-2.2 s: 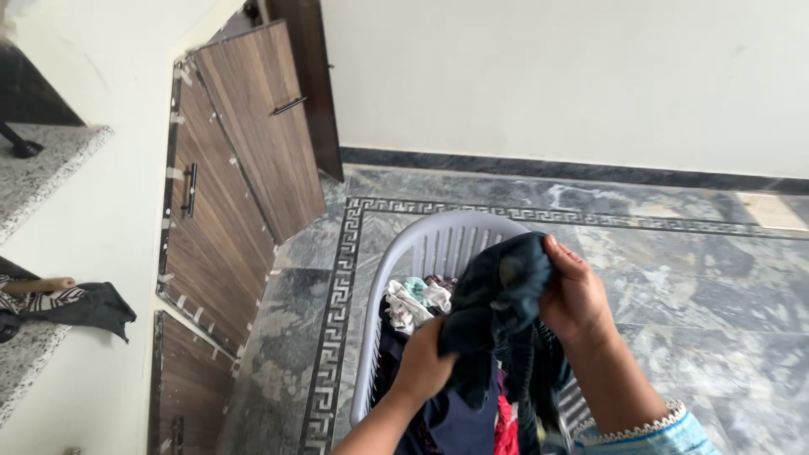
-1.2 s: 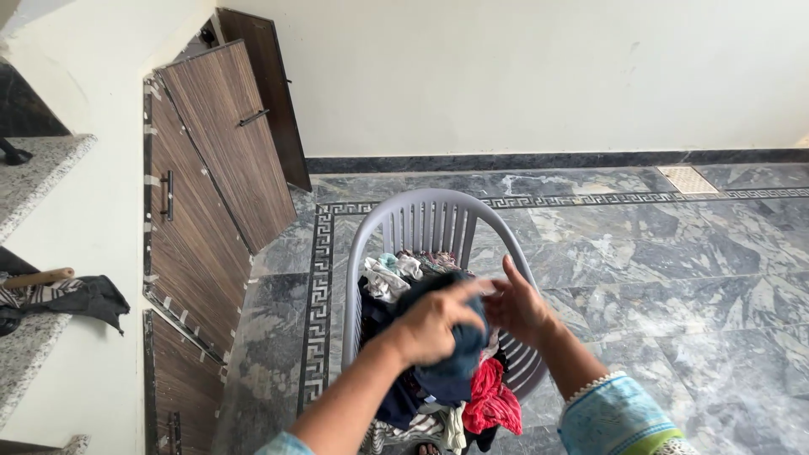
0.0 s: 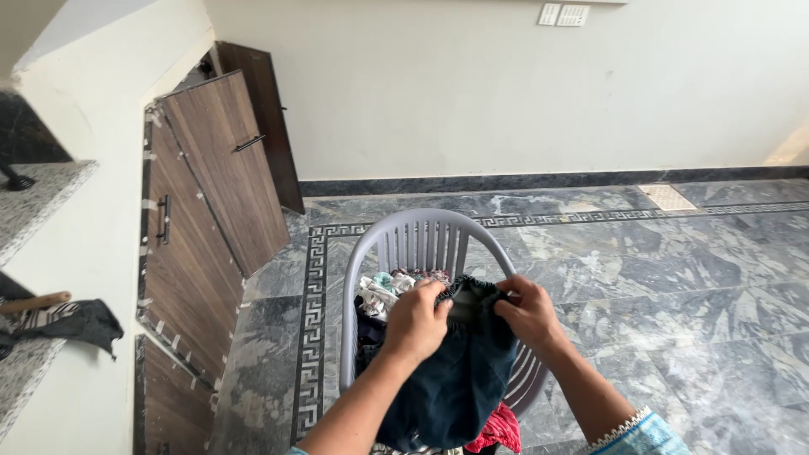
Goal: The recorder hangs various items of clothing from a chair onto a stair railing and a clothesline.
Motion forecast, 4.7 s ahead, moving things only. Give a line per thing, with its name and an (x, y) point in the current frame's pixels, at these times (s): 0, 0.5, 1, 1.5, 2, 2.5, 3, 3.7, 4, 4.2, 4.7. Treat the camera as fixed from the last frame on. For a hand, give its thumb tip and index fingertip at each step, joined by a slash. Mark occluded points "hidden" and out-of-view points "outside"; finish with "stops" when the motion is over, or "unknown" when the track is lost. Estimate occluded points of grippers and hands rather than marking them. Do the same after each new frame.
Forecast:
blue denim romper: (453, 369) (474, 374) (461, 363) (421, 354) (394, 373) (399, 329) (403, 290) (396, 245) (397, 228) (390, 222) (394, 213)
left hand: (449, 300)/(442, 290) (473, 353)/(464, 329) (423, 315)/(412, 294) (398, 287)/(377, 291) (403, 287)/(387, 290) (333, 344)/(332, 327) (338, 319)/(331, 302) (285, 241)/(288, 229) (280, 220)/(283, 212) (286, 215)/(289, 204) (276, 214)/(280, 186)
right hand: (496, 307)/(497, 290) (528, 304)/(510, 289) (516, 293)/(505, 282) (484, 295)/(474, 289) (419, 351)/(419, 337) (455, 292)/(461, 283) (466, 267)/(458, 252) (483, 212)/(474, 194) (484, 196)/(473, 183) (475, 199)/(465, 189) (488, 174)/(476, 159)

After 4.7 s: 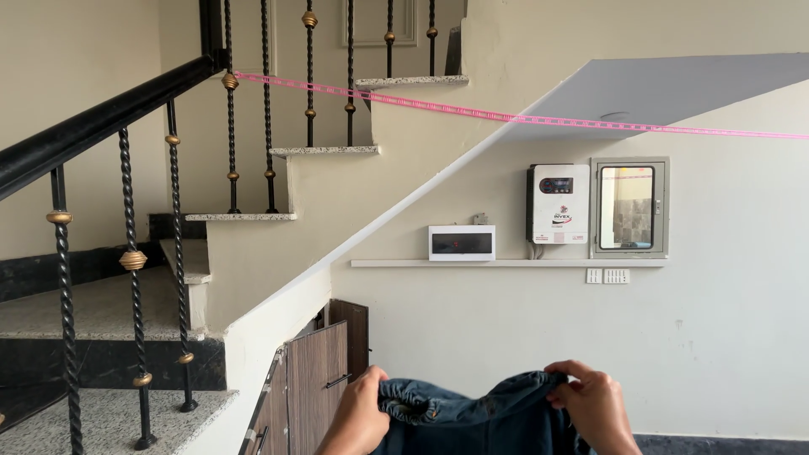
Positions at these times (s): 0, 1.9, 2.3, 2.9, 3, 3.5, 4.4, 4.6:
blue denim romper: (474, 421) (592, 436) (573, 400) (532, 410) (516, 420) (518, 424) (552, 335) (576, 320)
right hand: (559, 388)/(545, 373) (625, 425)/(601, 412) (577, 388)/(576, 388) (570, 391)/(558, 387) (577, 390)/(562, 382) (587, 357)/(577, 338) (585, 292)/(616, 245) (579, 288)/(636, 224)

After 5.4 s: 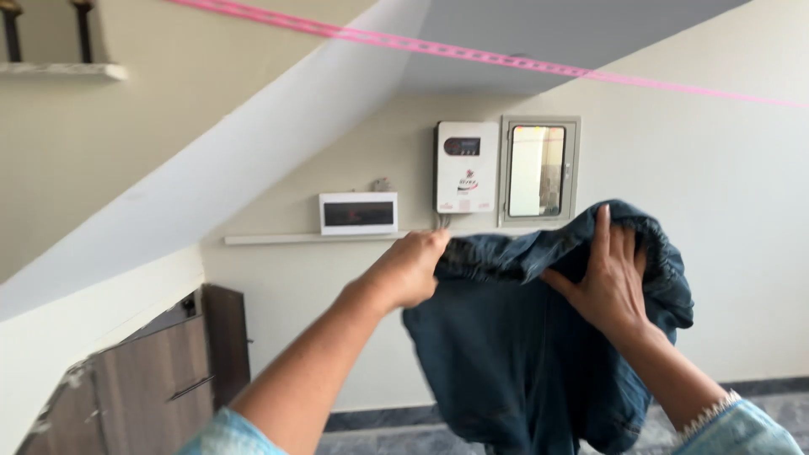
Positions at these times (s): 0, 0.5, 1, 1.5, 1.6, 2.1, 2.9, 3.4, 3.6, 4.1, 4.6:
blue denim romper: (537, 335) (551, 296) (538, 267) (515, 237) (508, 228) (506, 217) (523, 196) (504, 199) (496, 218) (495, 212) (481, 203)
left hand: (436, 278)/(445, 244) (433, 233)/(431, 246) (463, 200)/(466, 197) (430, 152)/(436, 141) (427, 146)/(432, 132) (430, 126)/(431, 117) (435, 132)/(438, 112) (422, 149)/(421, 140) (420, 162)/(415, 150) (412, 142)/(407, 138) (417, 148)/(398, 151)
right hand: (545, 278)/(609, 208) (561, 249)/(614, 180) (557, 220)/(607, 158) (543, 208)/(589, 151) (542, 207)/(585, 151) (536, 200)/(581, 147) (545, 132)/(585, 86) (510, 144)/(514, 111) (516, 158)/(518, 158) (551, 154)/(557, 154) (541, 162)/(549, 152)

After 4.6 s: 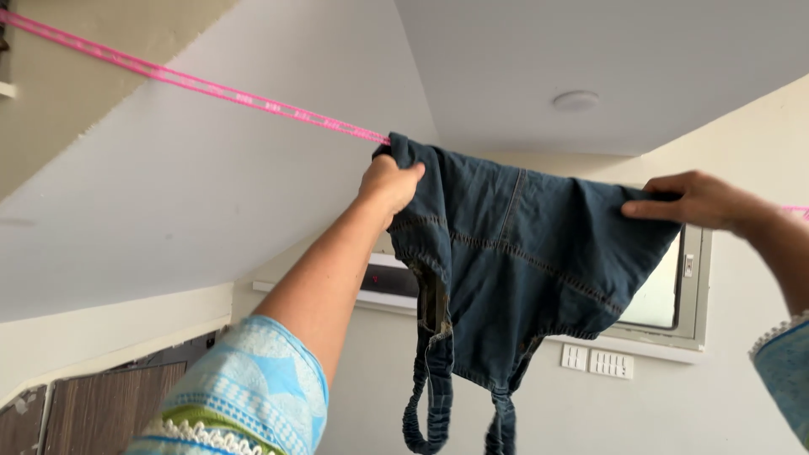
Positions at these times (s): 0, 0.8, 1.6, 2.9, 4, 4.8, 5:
blue denim romper: (518, 259) (498, 248) (481, 253) (457, 209) (458, 226) (433, 222) (402, 214)
left hand: (420, 163)/(399, 168) (377, 137)/(380, 142) (346, 142)/(345, 138) (326, 123)/(328, 135) (356, 177)/(368, 166) (341, 155)/(349, 148) (337, 146)/(346, 144)
right hand: (628, 211)/(647, 201) (626, 215)/(668, 208) (603, 191)/(605, 199) (546, 160)/(572, 175) (513, 197)/(548, 189) (489, 192)/(516, 173) (441, 182)/(465, 166)

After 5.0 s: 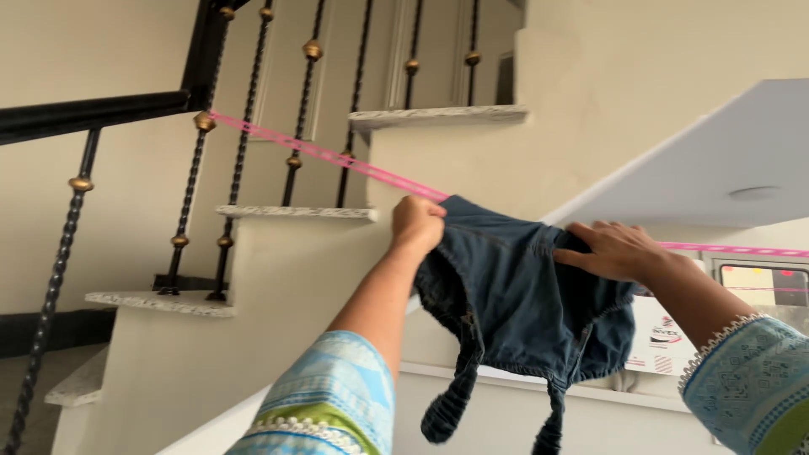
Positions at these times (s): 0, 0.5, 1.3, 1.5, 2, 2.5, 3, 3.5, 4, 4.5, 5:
blue denim romper: (525, 293) (549, 297) (567, 282) (551, 272) (447, 260) (423, 244) (394, 265) hidden hidden hidden hidden
left hand: (434, 218)/(443, 214) (447, 231)/(451, 213) (444, 191)/(445, 195) (410, 175)/(412, 174) (355, 209)/(345, 199) (424, 283)/(422, 251) outside outside unknown
right hand: (560, 254)/(574, 233) (597, 248)/(618, 237) (614, 225)/(640, 213) (580, 209)/(609, 204) (488, 243)/(508, 212) (503, 262)/(510, 212) outside outside outside outside unknown

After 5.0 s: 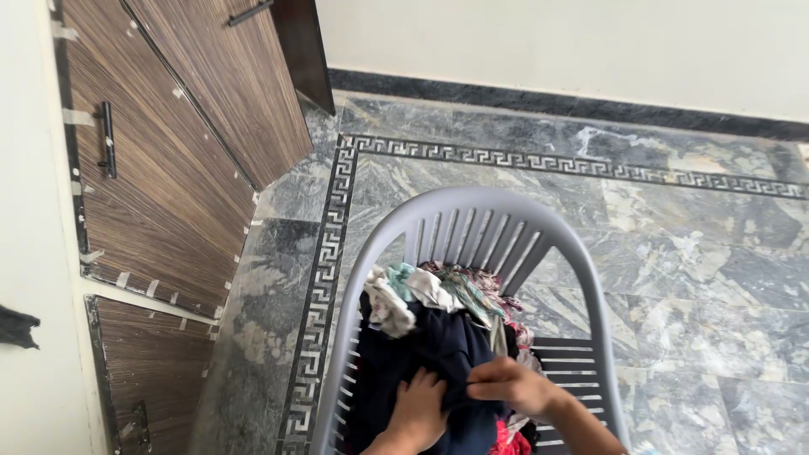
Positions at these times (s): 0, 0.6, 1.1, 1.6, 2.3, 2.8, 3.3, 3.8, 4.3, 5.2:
navy blue garment: (436, 373) (620, 444) outside outside outside outside outside outside outside outside
left hand: (448, 423)/(442, 385) (498, 285)/(529, 277) (484, 326)/(461, 332) (650, 432)/(550, 390) (747, 340)/(746, 345) outside outside (789, 315)/(766, 288) (730, 271)/(718, 254) outside
right hand: (474, 397)/(481, 402) (590, 403)/(572, 344) outside outside outside outside outside outside outside outside

